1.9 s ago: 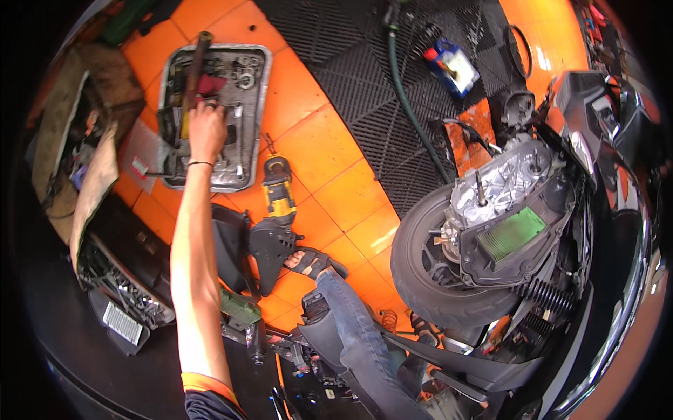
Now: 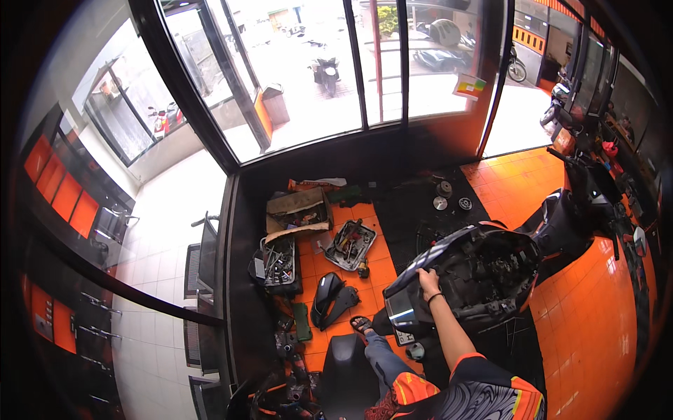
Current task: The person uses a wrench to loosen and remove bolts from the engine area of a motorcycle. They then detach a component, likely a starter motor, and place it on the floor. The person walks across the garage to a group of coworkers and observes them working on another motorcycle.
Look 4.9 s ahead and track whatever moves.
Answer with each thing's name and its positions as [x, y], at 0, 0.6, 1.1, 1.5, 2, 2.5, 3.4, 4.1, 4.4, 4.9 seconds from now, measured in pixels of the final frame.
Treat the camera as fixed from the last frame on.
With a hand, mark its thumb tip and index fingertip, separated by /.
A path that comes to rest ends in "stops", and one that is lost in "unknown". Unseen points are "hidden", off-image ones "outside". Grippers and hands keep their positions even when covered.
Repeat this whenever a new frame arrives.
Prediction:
silver open-end wrench: hidden hidden [417, 387] [506, 352] [547, 296] [560, 270] [526, 258] hidden hidden hidden
left hand: [347, 414]/[343, 410] outside [422, 393]/[418, 389] [508, 356]/[501, 361] [550, 304]/[542, 298] [567, 277]/[558, 261] [498, 270]/[489, 270] [499, 262]/[494, 264] stops
right hand: [417, 271]/[430, 269] [460, 384]/[462, 379] [508, 394]/[506, 395] [545, 340]/[543, 340] [558, 305]/[550, 305] [558, 268]/[553, 274] [527, 259]/[525, 257] [498, 254]/[497, 253] [499, 258]/[499, 258] [497, 254]/[498, 253]

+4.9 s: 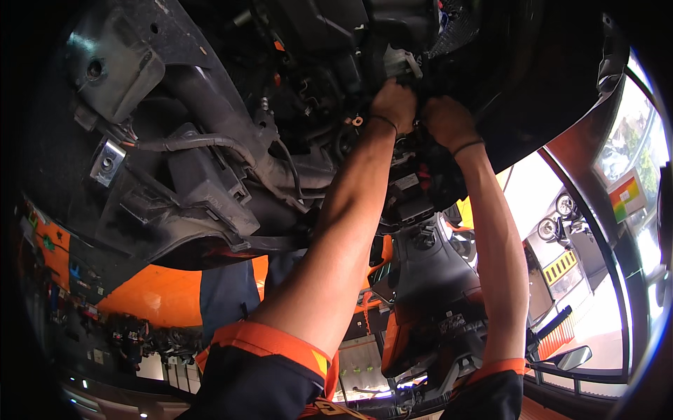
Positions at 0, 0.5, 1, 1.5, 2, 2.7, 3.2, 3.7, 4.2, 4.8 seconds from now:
silver open-end wrench: hidden hidden hidden hidden hidden [427, 151] [403, 124] [406, 122] [408, 122] [413, 127]
left hand: [405, 123]/[403, 110] [405, 125]/[402, 111] [404, 128]/[405, 103] [405, 127]/[406, 102] [404, 128]/[405, 110] [404, 112]/[405, 104] [401, 93]/[389, 85] [407, 96]/[396, 85] [400, 98]/[397, 87] [408, 102]/[401, 92]
right hand: [427, 116]/[430, 120] [430, 119]/[433, 119] [428, 121]/[431, 119] [437, 126]/[435, 119] [423, 121]/[424, 119] [425, 149]/[430, 147] [403, 121]/[405, 119] [406, 122]/[407, 117] [405, 123]/[410, 117] [409, 125]/[419, 123]

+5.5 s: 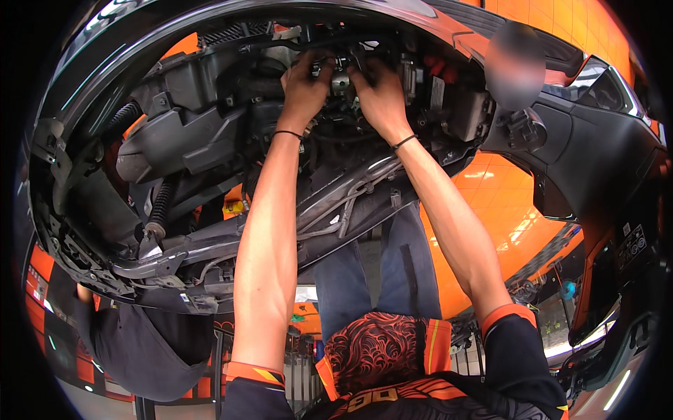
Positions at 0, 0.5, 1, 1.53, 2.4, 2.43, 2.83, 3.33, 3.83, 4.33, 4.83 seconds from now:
silver open-end wrench: [356, 63] [358, 62] [361, 60] [361, 57] [335, 60] [334, 60] [329, 64] [333, 68] [332, 68] [338, 65] hidden
left hand: [330, 56]/[329, 55] [332, 53]/[328, 53] [330, 52]/[324, 52] [327, 52]/[326, 51] [303, 56]/[292, 58] [303, 56]/[291, 59] [307, 51]/[292, 50] [301, 56]/[296, 59] [301, 53]/[297, 58] [292, 53]/[289, 57] [326, 50]/[326, 58]
right hand: [349, 67]/[355, 68] [352, 73]/[354, 67] [356, 71]/[352, 68] [356, 67]/[351, 69] [330, 70]/[338, 53] [330, 71]/[337, 54] [329, 78]/[337, 56] [334, 81]/[338, 56] [336, 82]/[339, 60] [336, 77]/[341, 56] [380, 52]/[367, 40]

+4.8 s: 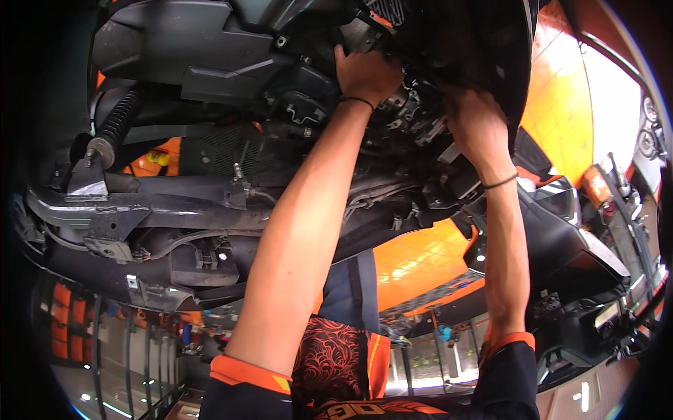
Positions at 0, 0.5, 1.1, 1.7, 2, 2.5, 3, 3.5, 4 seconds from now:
left hand: [395, 61]/[383, 65] [403, 69]/[400, 72] [403, 67]/[402, 72] [406, 73]/[397, 66] [399, 69]/[395, 66] [402, 65]/[396, 66] [413, 71]/[395, 65] [413, 69]/[395, 61] [405, 65]/[397, 60]
right hand: [454, 104]/[447, 86] [429, 75]/[426, 73] [430, 81]/[429, 76] [418, 80]/[421, 74] [414, 82]/[421, 79] [419, 82]/[424, 78] [439, 77]/[436, 74] [423, 73]/[423, 68] [441, 103]/[441, 93]

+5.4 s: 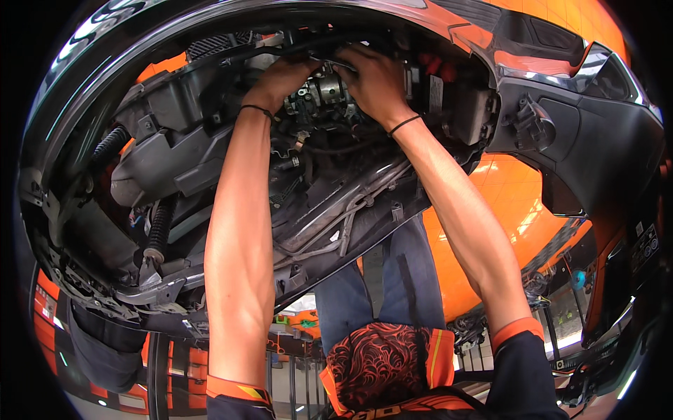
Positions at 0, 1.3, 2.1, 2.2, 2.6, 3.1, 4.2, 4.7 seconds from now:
silver open-end wrench: [330, 62] [326, 59] [326, 62] [325, 62] [324, 62] [344, 49] [325, 62] [314, 61]
left hand: [321, 61]/[323, 57] [312, 58]/[303, 54] [309, 57]/[305, 57] [309, 60]/[304, 62] [308, 55]/[303, 59] [291, 59]/[292, 62] [291, 75]/[284, 60] [301, 53]/[295, 42]
right hand: [335, 67]/[336, 54] [336, 66]/[336, 53] [336, 68]/[330, 55] [338, 68]/[330, 55] [336, 67]/[328, 53] [344, 65]/[352, 49] [320, 66]/[327, 51] [316, 68]/[319, 55]

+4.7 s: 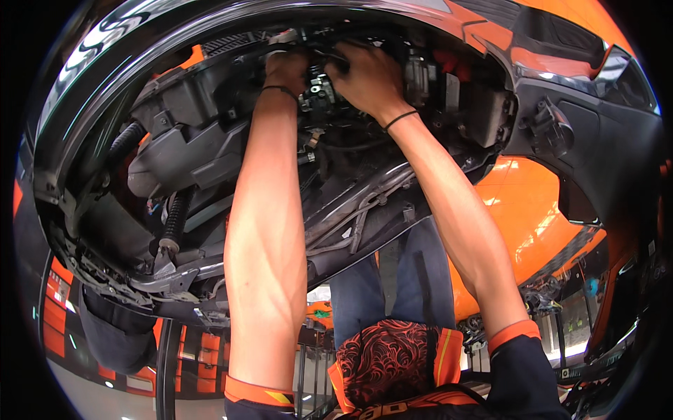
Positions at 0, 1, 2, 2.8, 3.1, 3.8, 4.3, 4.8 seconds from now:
silver open-end wrench: [330, 58] [334, 58] [498, 181] hidden hidden hidden hidden hidden
metal throttle body: [320, 90] [320, 90] [324, 78] [328, 81] [322, 82] [348, 82] [352, 81] [355, 87]
left hand: [318, 49]/[312, 37] [314, 55]/[311, 49] [334, 96]/[300, 67] [333, 102]/[302, 81] [327, 103]/[304, 78] [344, 101]/[311, 76] [351, 103]/[312, 73] [351, 102]/[314, 80]
right hand: [333, 65]/[335, 52] [337, 67]/[340, 49] [490, 183]/[493, 175] [486, 126]/[483, 123] [493, 174]/[500, 166] [390, 97]/[406, 89] [391, 101]/[406, 94] [394, 101]/[411, 97]

